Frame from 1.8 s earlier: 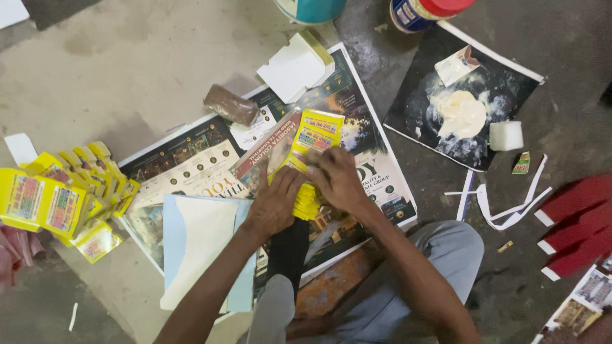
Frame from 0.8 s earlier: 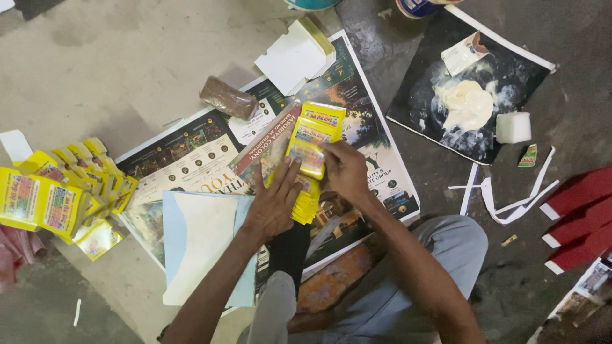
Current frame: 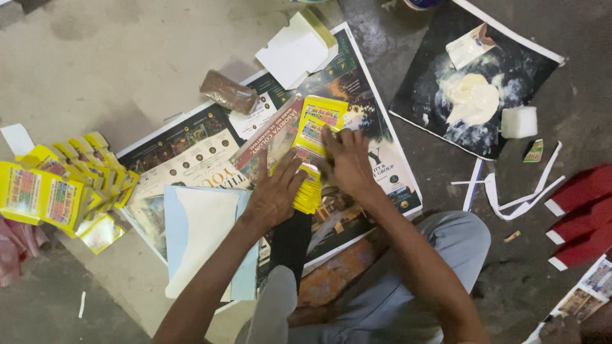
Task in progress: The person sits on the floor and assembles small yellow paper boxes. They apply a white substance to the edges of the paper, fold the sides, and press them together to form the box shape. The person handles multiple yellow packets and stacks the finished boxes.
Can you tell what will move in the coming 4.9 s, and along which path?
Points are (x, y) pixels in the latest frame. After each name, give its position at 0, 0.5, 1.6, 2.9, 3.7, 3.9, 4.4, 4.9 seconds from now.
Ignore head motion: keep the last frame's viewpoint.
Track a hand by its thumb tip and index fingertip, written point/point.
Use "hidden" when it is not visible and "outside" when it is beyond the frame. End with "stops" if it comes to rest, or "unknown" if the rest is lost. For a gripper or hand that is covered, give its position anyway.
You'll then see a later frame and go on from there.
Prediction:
stack of folded yellow cartons: (313, 155) (315, 150) (315, 150) (316, 149) (311, 149) (314, 149) (311, 158) (299, 175)
glossy reddish-brown brochure: (269, 143) (269, 143) (269, 143) (269, 143) (269, 143) (269, 143) (269, 143) (290, 144)
left hand: (293, 192)/(302, 171) (299, 189)/(307, 163) (299, 181)/(307, 166) (304, 184)/(308, 169) (300, 185)/(310, 165) (299, 184)/(307, 166) (299, 186)/(307, 168) (292, 188)/(288, 166)
right hand: (315, 163)/(321, 136) (315, 157)/(317, 135) (319, 164)/(327, 143) (326, 161)/(321, 145) (319, 159)/(321, 137) (317, 158)/(314, 141) (317, 160)/(318, 139) (328, 160)/(324, 143)

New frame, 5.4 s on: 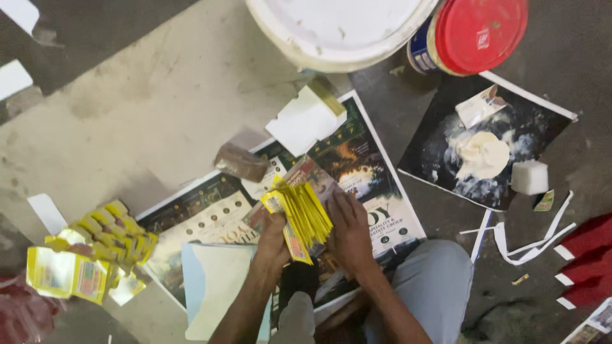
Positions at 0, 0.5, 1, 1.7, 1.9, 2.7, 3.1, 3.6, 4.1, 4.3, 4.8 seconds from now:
stack of folded yellow cartons: (298, 216) (290, 244) (286, 243) (228, 239) (253, 233) (296, 233) (294, 232) (294, 240) (301, 239) stops
glossy reddish-brown brochure: (302, 186) (299, 221) (298, 220) (186, 312) (184, 325) stops
left hand: (279, 210)/(289, 193) (282, 242)/(288, 224) (278, 239)/(280, 220) (214, 239)/(216, 215) (258, 232)/(250, 212) (283, 221)/(288, 205) (280, 214)/(287, 203) (292, 250)/(292, 231) (292, 245)/(291, 228) (289, 242)/(278, 210) (280, 225)/(284, 207)
right hand: (334, 229)/(330, 201) (323, 248)/(322, 226) (322, 245)/(315, 233) (245, 286)/(239, 273) (294, 252)/(290, 239) (302, 230)/(307, 200) (279, 271)/(290, 224) (295, 249)/(294, 232) (310, 252)/(314, 227) (300, 260)/(327, 216) (294, 247)/(322, 208)

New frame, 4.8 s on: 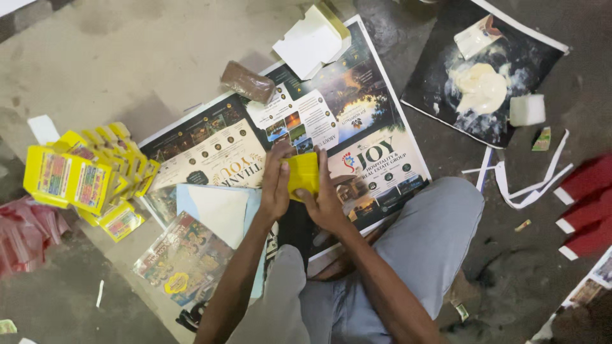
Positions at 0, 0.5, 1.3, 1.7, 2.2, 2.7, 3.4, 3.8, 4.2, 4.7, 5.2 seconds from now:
stack of folded yellow cartons: (302, 176) (300, 174) (302, 176) (295, 188) (304, 186) (307, 175) (300, 181) (295, 186) (296, 184) (293, 193) (294, 192)
left hand: (283, 163)/(288, 148) (287, 164)/(292, 155) (286, 169)/(291, 165) (292, 196)/(289, 177) (290, 193)/(291, 178) (305, 189)/(295, 162) (298, 192)/(295, 165) (287, 184)/(285, 171) (278, 175)/(283, 172) (291, 199)/(282, 179) (284, 203)/(279, 181)
right hand: (297, 186)/(326, 148) (302, 192)/(326, 150) (289, 212)/(303, 177) (301, 194)/(295, 175) (310, 195)/(312, 178) (316, 194)/(329, 156) (284, 226)/(305, 176) (303, 205)/(321, 160) (289, 216)/(303, 178) (296, 202)/(292, 156) (309, 201)/(312, 167)

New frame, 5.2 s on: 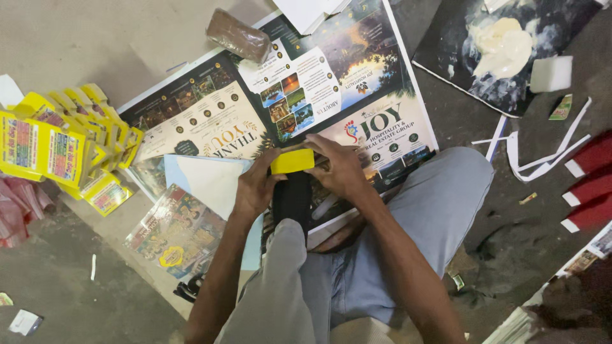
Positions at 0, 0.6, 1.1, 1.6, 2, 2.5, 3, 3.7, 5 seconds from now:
stack of folded yellow cartons: (293, 161) (301, 158) (310, 154) (321, 151) (317, 148) (297, 134) (298, 134) (294, 125) (250, 101)
left hand: (282, 173)/(276, 150) (301, 165)/(296, 143) (313, 165)/(304, 144) (326, 165)/(311, 148) (320, 162)/(306, 142) (306, 150)/(300, 125) (301, 142)/(292, 117) (295, 137)/(288, 115) (250, 112)/(243, 100)
right hand: (308, 171)/(312, 135) (276, 178)/(300, 108) (335, 139)/(336, 104) (380, 115)/(358, 89) (359, 106)/(336, 96) (327, 106)/(328, 94) (313, 149)/(316, 118) (283, 131)/(314, 73) outside

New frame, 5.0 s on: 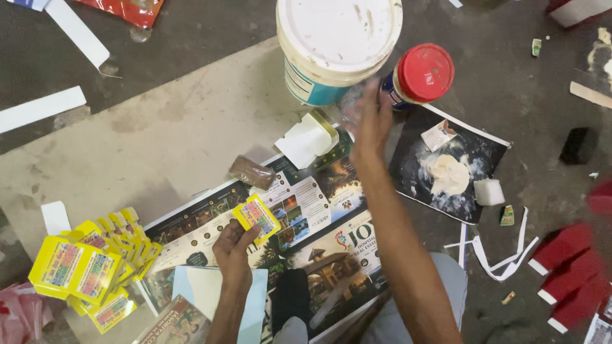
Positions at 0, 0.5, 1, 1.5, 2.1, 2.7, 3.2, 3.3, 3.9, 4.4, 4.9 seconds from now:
stack of folded yellow cartons: (256, 219) (246, 215) (253, 133) (289, 58) (289, 59) (292, 63) (294, 58) (293, 56) (285, 54) (290, 59) (290, 59)
large white and teal lidded bucket: (337, 48) (356, 37) (397, 32) (399, 6) stops
dark rectangular weight block: hidden hidden hidden hidden hidden hidden (484, 95) (422, 98) (295, 35) stops
left hand: (256, 228)/(250, 218) (247, 228)/(240, 215) (252, 141)/(246, 133) (289, 63)/(282, 68) (291, 67)/(266, 49) (294, 70)/(270, 53) (297, 67)/(278, 57) (297, 66)/(279, 56) (294, 57)/(281, 45) (281, 85)/(274, 71) (283, 152)/(301, 170)
right hand: (365, 92)/(380, 94) (403, 15)/(407, 8) (454, 1)/outside (395, 166)/(408, 145) (446, 9)/(448, 4) (440, 25)/(441, 31) (485, 112)/(485, 108) (428, 109)/(432, 98) (290, 52)/(305, 31) (303, 82)/(321, 55) (316, 126)/(317, 115)

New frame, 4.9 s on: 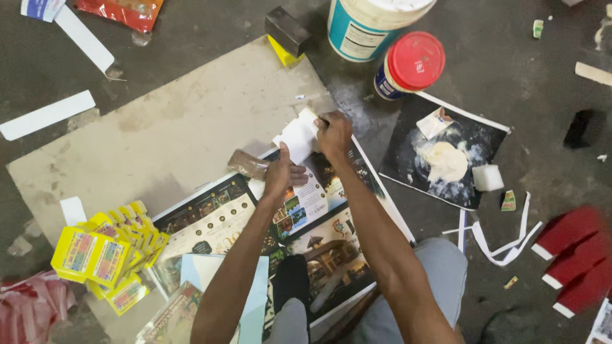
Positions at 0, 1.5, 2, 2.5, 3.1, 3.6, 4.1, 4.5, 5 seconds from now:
stack of white-backed yellow carton blanks: (299, 136) (314, 230) (303, 247) (308, 250) (312, 243) stops
left hand: (280, 144)/(300, 162) (293, 229)/(295, 220) (280, 244)/(273, 239) (312, 259)/(304, 238) (322, 255)/(309, 222) (325, 257)/(318, 227) (328, 256)/(320, 227) (307, 253)/(300, 227) (304, 246)/(298, 236)
right hand: (310, 117)/(312, 107) (322, 230)/(324, 209) (317, 248)/(324, 226) (317, 264)/(320, 245) (370, 240)/(373, 206) (385, 227)/(380, 204) (370, 246)/(369, 227) (322, 256)/(325, 249) (324, 255)/(325, 245)

